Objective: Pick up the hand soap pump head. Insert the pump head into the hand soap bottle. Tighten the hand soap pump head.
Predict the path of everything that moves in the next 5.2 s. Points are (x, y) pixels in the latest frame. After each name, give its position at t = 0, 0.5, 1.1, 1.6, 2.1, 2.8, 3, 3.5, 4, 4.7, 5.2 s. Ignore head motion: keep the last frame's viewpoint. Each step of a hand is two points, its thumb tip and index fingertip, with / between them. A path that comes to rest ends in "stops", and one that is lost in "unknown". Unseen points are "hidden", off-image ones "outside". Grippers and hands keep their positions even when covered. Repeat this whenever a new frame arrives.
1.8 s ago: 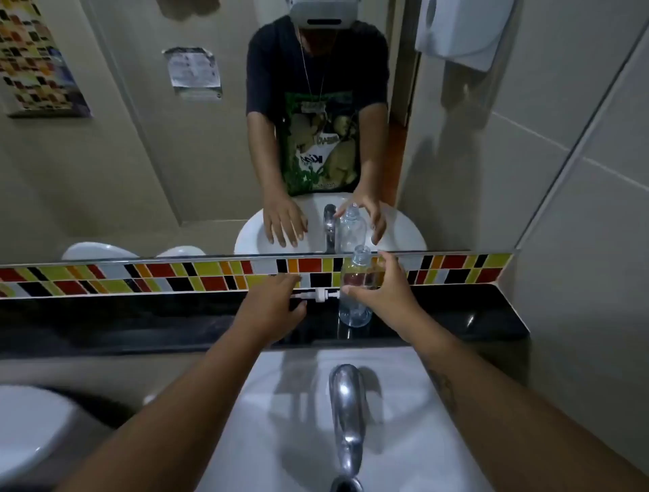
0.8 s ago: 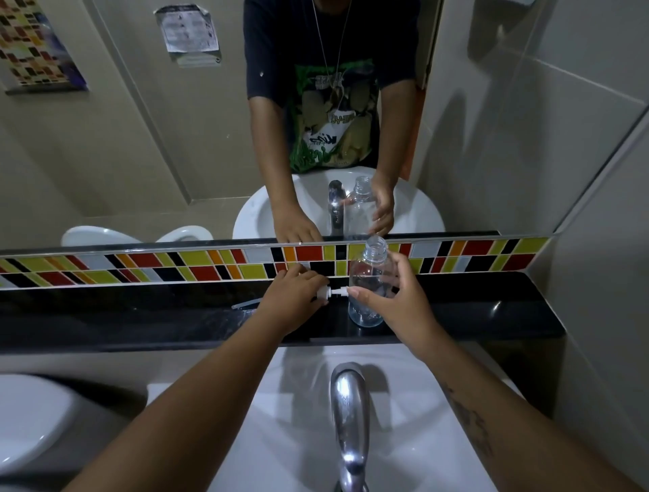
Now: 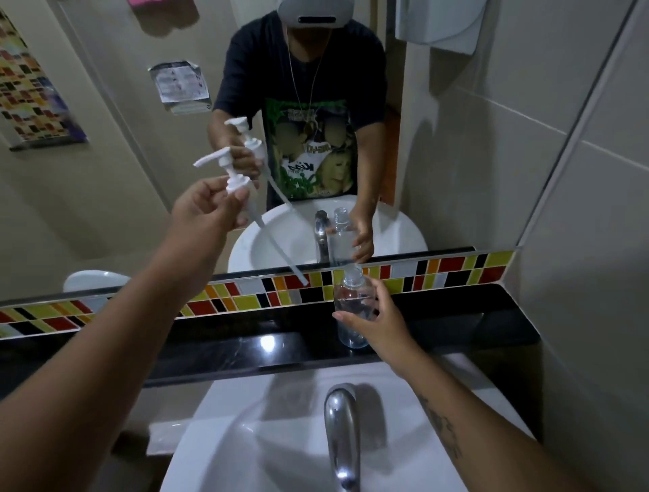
white soap pump head with tube: (238, 186) (265, 174) (330, 206) (349, 263) (352, 266) (351, 271) (351, 271) (352, 270) (351, 267) (336, 266) (331, 265)
clear plastic soap bottle: (354, 310) (353, 311) (354, 310) (354, 309) (354, 310) (353, 315) (352, 314) (352, 312) (351, 310) (335, 309) (328, 308)
left hand: (243, 192)/(245, 187) (268, 177)/(270, 172) (336, 211)/(330, 203) (352, 271)/(351, 254) (355, 277)/(354, 249) (355, 294)/(355, 271) (355, 293)/(353, 269) (360, 319)/(341, 270) (364, 316)/(349, 277) (345, 314)/(334, 274) (340, 314)/(329, 276)
right hand: (334, 314)/(357, 277) (334, 316)/(358, 277) (336, 316)/(355, 279) (335, 314)/(357, 276) (335, 315)/(355, 275) (376, 305)/(384, 258) (360, 278)/(358, 242) (351, 271)/(346, 260) (347, 271)/(343, 255) (332, 272)/(330, 253) (324, 272)/(324, 252)

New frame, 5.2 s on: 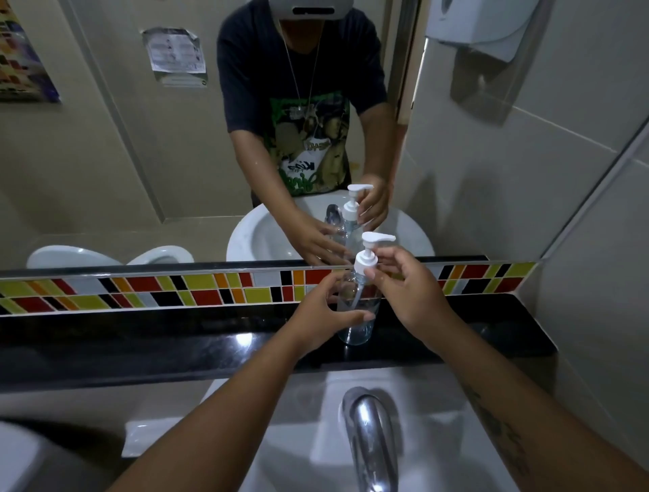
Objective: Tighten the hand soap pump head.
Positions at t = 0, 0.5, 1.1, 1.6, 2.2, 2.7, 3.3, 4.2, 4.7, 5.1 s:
left hand: (373, 315)/(358, 274) (369, 321)/(355, 272) (374, 320)/(358, 274) (375, 321)/(359, 277) (374, 331)/(356, 280) (375, 329)/(359, 279) (375, 328)/(357, 280) stops

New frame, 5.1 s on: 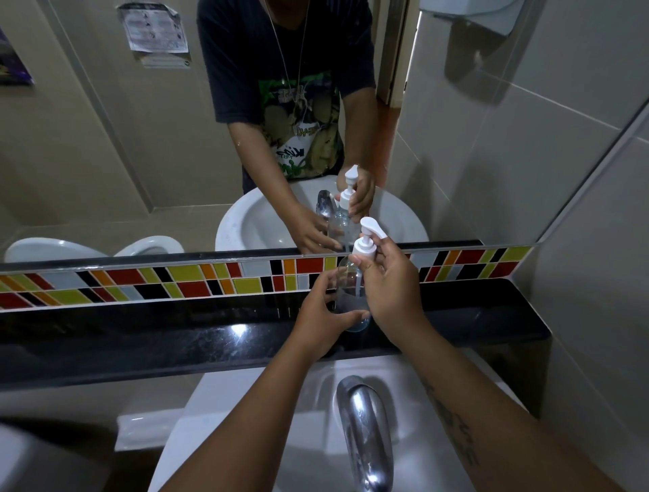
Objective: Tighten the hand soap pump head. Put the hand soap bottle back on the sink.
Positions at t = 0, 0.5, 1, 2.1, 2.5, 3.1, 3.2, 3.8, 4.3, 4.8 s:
white soap pump head with tube: (364, 248) (366, 250) (372, 248) (373, 246) (375, 245) (373, 246) (373, 246) (373, 246) (360, 247) (331, 240)
clear plastic soap bottle: (354, 293) (357, 295) (362, 293) (364, 291) (364, 291) (367, 290) (367, 290) (369, 292) (358, 291) (333, 283)
left hand: (369, 312)/(349, 268) (373, 325)/(349, 269) (355, 285)/(344, 244) (368, 280)/(369, 247) (372, 280)/(370, 249) (368, 280)/(367, 246) (368, 280)/(367, 246) (374, 283)/(347, 242) (354, 326)/(339, 294) (333, 308)/(316, 287)
right hand: (354, 255)/(358, 236) (360, 274)/(363, 245) (382, 252)/(381, 208) (381, 247)/(390, 220) (379, 245)/(388, 210) (386, 227)/(372, 208) (384, 227)/(372, 208) (392, 271)/(398, 236) (364, 322)/(367, 294) (336, 313)/(341, 292)

